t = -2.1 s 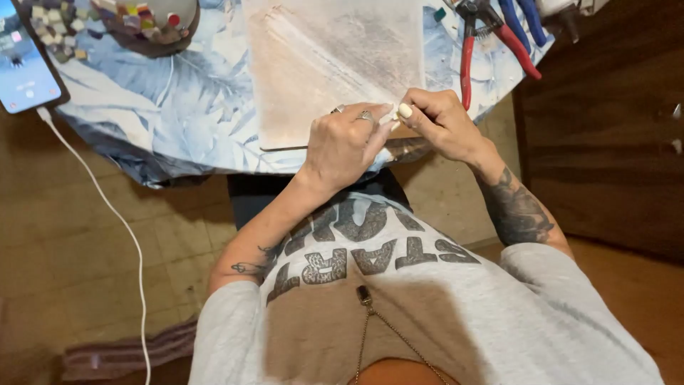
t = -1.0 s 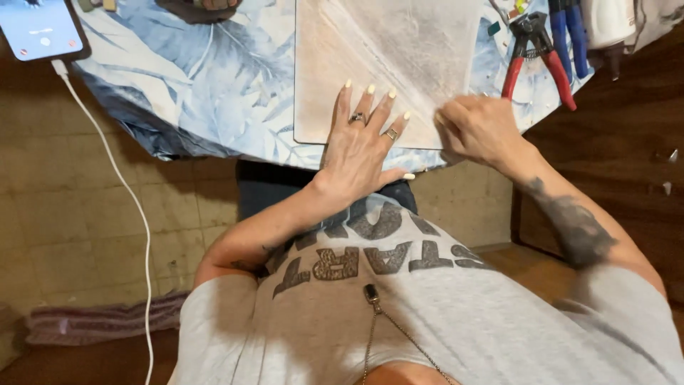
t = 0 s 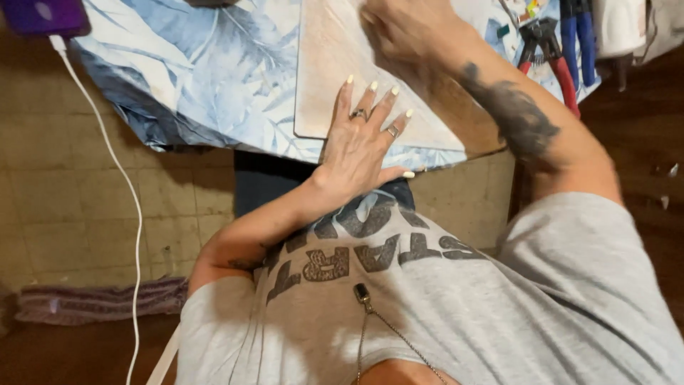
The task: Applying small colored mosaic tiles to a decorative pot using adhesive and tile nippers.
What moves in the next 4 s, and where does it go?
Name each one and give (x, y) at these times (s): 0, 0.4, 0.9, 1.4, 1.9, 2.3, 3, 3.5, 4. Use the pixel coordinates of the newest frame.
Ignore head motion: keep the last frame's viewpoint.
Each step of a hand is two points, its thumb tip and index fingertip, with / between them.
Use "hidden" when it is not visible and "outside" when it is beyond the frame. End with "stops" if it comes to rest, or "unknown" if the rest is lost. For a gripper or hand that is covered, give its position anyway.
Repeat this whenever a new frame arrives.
small yellow and lilac mosaic tile strip: hidden (452, 124) (445, 127) (443, 123) (441, 119) (439, 116) (434, 132) hidden hidden
left hand: (410, 170)/(408, 109) (426, 156)/(421, 112) (438, 139)/(434, 131) (415, 168)/(421, 120) (415, 172)/(417, 119) (440, 149)/(435, 105) (435, 148)/(436, 109) (428, 167)/(424, 104) (408, 170)/(414, 110)
right hand: (379, 29)/(399, 42) (464, 124)/(465, 136) (458, 121)/(449, 144) (443, 111)/(453, 123) (447, 100)/(459, 115) (451, 113)/(436, 131) (449, 125)/(439, 145) (448, 132)/(456, 138) outside/(362, 3)

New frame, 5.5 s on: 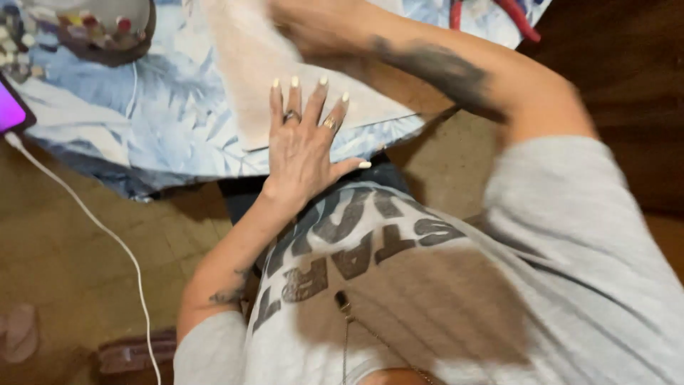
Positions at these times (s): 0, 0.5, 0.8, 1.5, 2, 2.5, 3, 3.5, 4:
small yellow and lilac mosaic tile strip: hidden hidden hidden hidden (393, 93) (398, 99) (372, 113) hidden hidden
left hand: (368, 168)/(346, 98) (365, 169)/(343, 98) (363, 172)/(345, 98) (365, 171)/(343, 98) (396, 131)/(389, 72) (401, 118)/(390, 90) (374, 119)/(370, 116) (364, 161)/(344, 103) (358, 163)/(340, 102)
right hand: (304, 37)/(298, 32) (298, 32)/(304, 31) (360, 68)/(365, 69) (367, 80)/(384, 87) (402, 93)/(403, 116) (408, 87)/(403, 112) (380, 105)/(393, 121) (369, 94)/(386, 97) (367, 79)/(383, 87)

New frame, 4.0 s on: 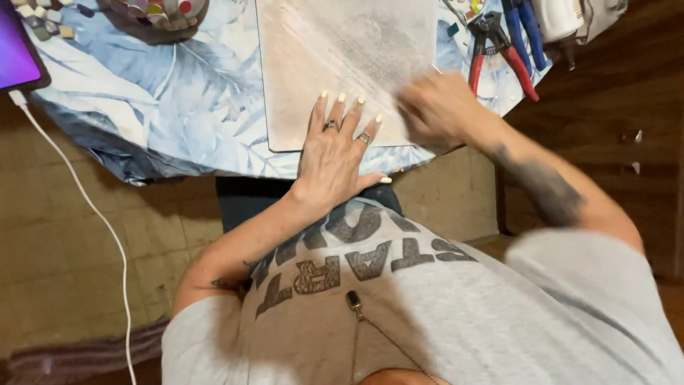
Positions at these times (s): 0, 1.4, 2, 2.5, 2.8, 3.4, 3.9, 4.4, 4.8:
small yellow and lilac mosaic tile strip: hidden (411, 120) (413, 123) (405, 136) (408, 134) (433, 42) outside (295, 67) (236, 71)
red-handled tile nippers: (495, 49) (495, 49) (495, 49) (495, 49) (495, 49) (495, 49) (514, 60) (459, 37) (445, 38)
left hand: (384, 175)/(378, 115) (393, 137)/(401, 116) (405, 134)/(409, 116) (402, 129)/(404, 125) (403, 128)/(403, 129) (430, 33)/(405, 66) outside/(393, 13) (274, 75)/(276, 84) (207, 78)/(208, 88)
right hand: (403, 99)/(416, 109) (412, 136)/(401, 134) (409, 149)/(402, 136) (413, 130)/(398, 134) (415, 125)/(402, 135) (478, 69)/(544, 43) (512, 93)/(558, 69) (450, 66)/(482, 27) (245, 75)/(259, 79)

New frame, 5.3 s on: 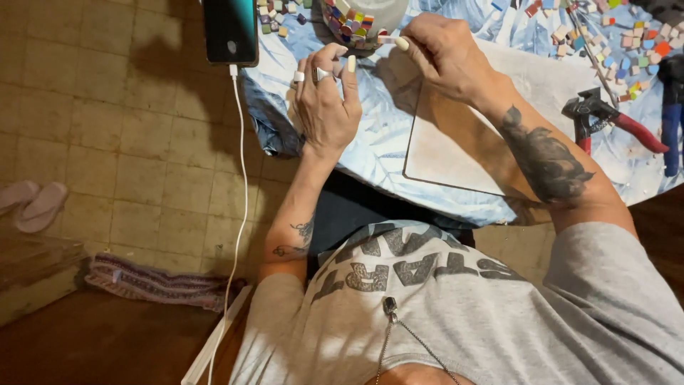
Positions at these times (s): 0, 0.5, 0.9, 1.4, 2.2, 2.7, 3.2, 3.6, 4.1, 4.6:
small yellow and lilac mosaic tile strip: (387, 40) (377, 31) (382, 54) (380, 45) (376, 31) stops
left hand: (350, 62)/(344, 52) (344, 65)/(339, 64) (367, 73)/(358, 48) (381, 82)/(384, 74) (350, 64)/(351, 50) (357, 62)/(361, 39) stops
right hand: (403, 38)/(411, 46) (388, 33)/(399, 39) (398, 54)/(404, 59) (395, 83)/(398, 93) (386, 34)/(397, 45) (385, 31)/(398, 44) (390, 29)/(395, 38) (385, 36)/(395, 42) (387, 34)/(390, 22) (388, 35)/(389, 27)

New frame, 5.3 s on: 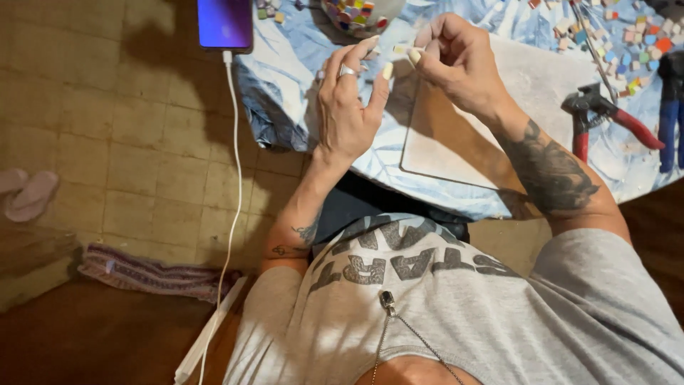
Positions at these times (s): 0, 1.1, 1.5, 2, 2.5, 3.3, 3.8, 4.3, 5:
small yellow and lilac mosaic tile strip: (406, 49) (594, 114) (647, 106) outside outside outside outside (627, 108) (625, 102)
red-handled tile nippers: (597, 115) (625, 126) outside outside outside outside outside outside outside
left hand: (384, 72)/(377, 44) (596, 114)/(589, 118) (650, 99)/(642, 108) outside outside outside outside (652, 62)/(636, 79) (606, 97)/(605, 103)
right hand: (412, 50)/(423, 52) (595, 156)/(619, 162) outside outside (676, 103)/outside outside outside (662, 91)/outside outside

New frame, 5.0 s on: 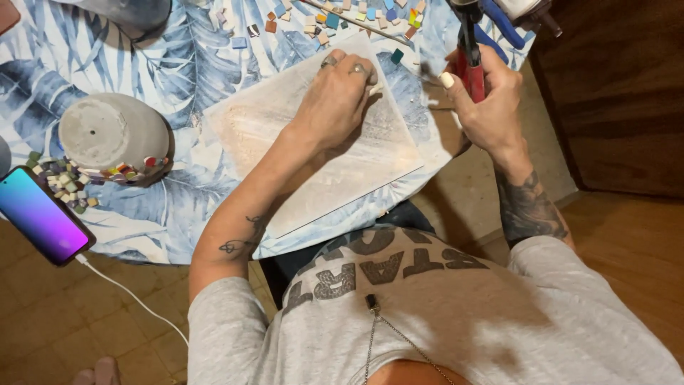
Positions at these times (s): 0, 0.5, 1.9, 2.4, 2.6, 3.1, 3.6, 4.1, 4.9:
small yellow and lilac mosaic tile strip: (373, 83) (372, 77) (381, 63) (380, 65) (380, 63) (375, 66) (373, 65) (374, 60) hidden
red-handled tile nippers: (468, 50) (440, 51) (433, 59) (432, 62) (434, 62) (427, 61) (424, 61) (424, 56) (428, 2)
left hand: (361, 84)/(368, 86) (365, 73)/(379, 58) (369, 70)/(368, 59) (370, 73)/(368, 61) (357, 55)/(364, 57) (367, 62)/(367, 85) (363, 62)/(367, 80) (364, 58)/(369, 76) outside/(362, 24)
right hand: (442, 73)/(449, 65) (420, 85)/(426, 76) (453, 83)/(456, 67) (446, 88)/(453, 66) (446, 86)/(454, 64) (438, 90)/(450, 66) (446, 82)/(442, 58) (442, 82)/(444, 58) (433, 33)/(449, 10)

